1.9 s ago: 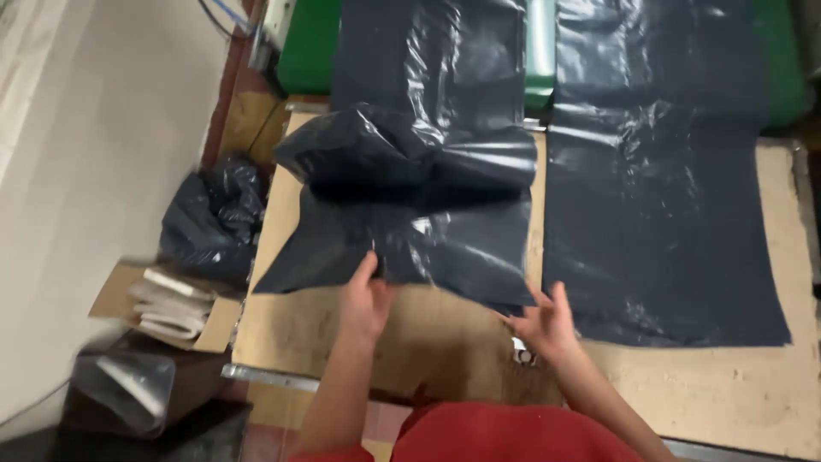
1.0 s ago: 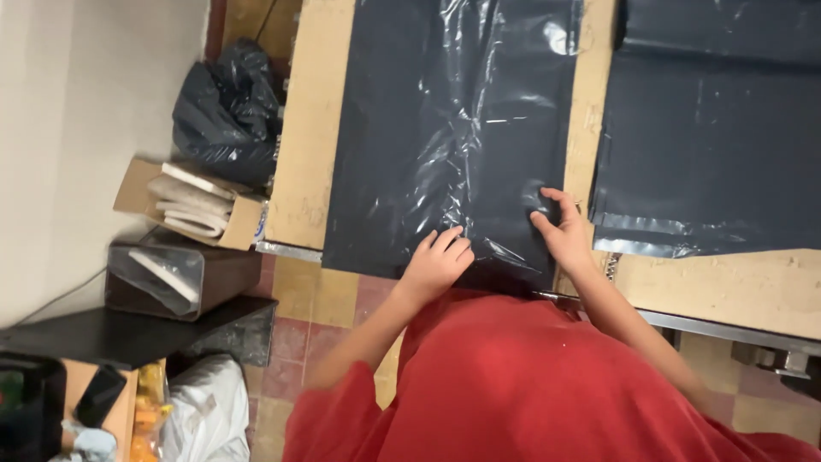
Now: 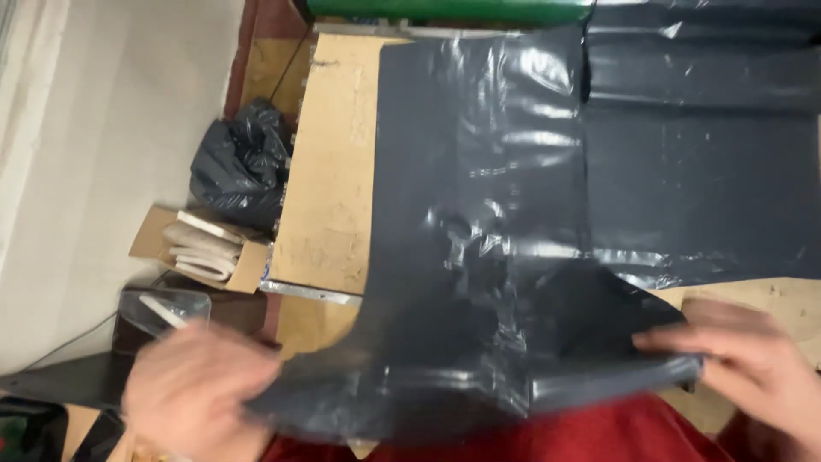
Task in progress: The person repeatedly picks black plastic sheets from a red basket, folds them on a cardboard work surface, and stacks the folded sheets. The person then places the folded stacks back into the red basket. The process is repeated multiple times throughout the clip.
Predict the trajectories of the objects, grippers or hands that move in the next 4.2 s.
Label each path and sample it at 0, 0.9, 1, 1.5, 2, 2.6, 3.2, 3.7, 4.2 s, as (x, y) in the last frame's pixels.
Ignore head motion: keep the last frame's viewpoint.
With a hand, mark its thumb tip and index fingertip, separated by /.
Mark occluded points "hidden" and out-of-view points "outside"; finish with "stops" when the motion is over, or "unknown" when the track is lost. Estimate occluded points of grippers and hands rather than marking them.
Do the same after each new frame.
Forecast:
black plastic sheet: (475, 257) (481, 166) (483, 164) (483, 169) (481, 214) (480, 223) (480, 218) (487, 223) (424, 215)
left hand: (296, 401)/(249, 388) (387, 130)/(374, 133) (396, 129)/(373, 123) (495, 166)/(481, 136) (354, 148)/(395, 160) (477, 212)/(466, 179) (414, 286)/(413, 281) (414, 201)/(416, 216) (386, 201)/(371, 185)
right hand: (676, 358)/(642, 337) (570, 107)/(578, 109) (560, 108)/(580, 99) (539, 66)/(553, 56) (585, 228)/(578, 223) (459, 230)/(471, 183) (444, 293)/(447, 243) (521, 258)/(514, 264) (764, 241)/(780, 237)

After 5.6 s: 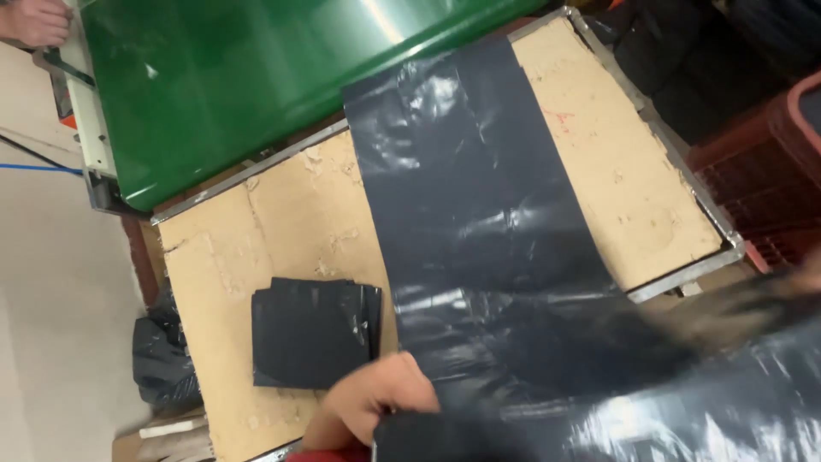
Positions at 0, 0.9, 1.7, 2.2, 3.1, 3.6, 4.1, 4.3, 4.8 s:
black plastic sheet: (500, 282) (469, 179) (471, 231) (472, 231) (499, 231) (546, 239) (555, 235) (568, 238) (491, 236)
left hand: (425, 426)/(419, 433) (400, 160)/(373, 141) (389, 203)/(403, 194) (392, 296)/(383, 265) (477, 334)/(470, 336) (495, 201)/(505, 238) (505, 215)/(481, 212) (521, 220)/(507, 212) (379, 298)/(361, 302)
right hand: (730, 208)/(701, 185) (502, 103)/(529, 74) (554, 204)/(552, 197) (569, 245)/(551, 225) (501, 309)/(482, 279) (575, 317)/(555, 303) (599, 269)/(582, 276) (603, 275)/(600, 278) (532, 244)/(534, 229)

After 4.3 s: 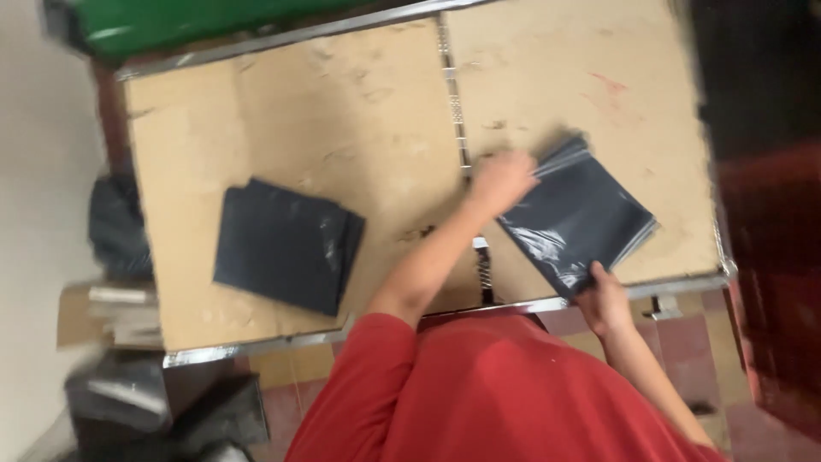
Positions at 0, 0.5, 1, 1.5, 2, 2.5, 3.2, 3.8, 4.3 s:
black plastic sheet: (575, 216) (492, 197) (460, 238) (273, 250) (281, 245) (295, 246) (718, 274) outside outside
left hand: (538, 184)/(526, 172) (371, 231)/(350, 230) (228, 246)/(224, 241) (212, 249)/(207, 244) (249, 239)/(208, 225) (269, 215)/(248, 205) (655, 269)/(657, 210) outside outside
right hand: (596, 261)/(590, 262) (544, 214)/(550, 198) (482, 228)/(484, 205) (307, 248)/(312, 235) (314, 291)/(298, 258) (303, 312)/(291, 267) (761, 297)/(757, 299) outside outside

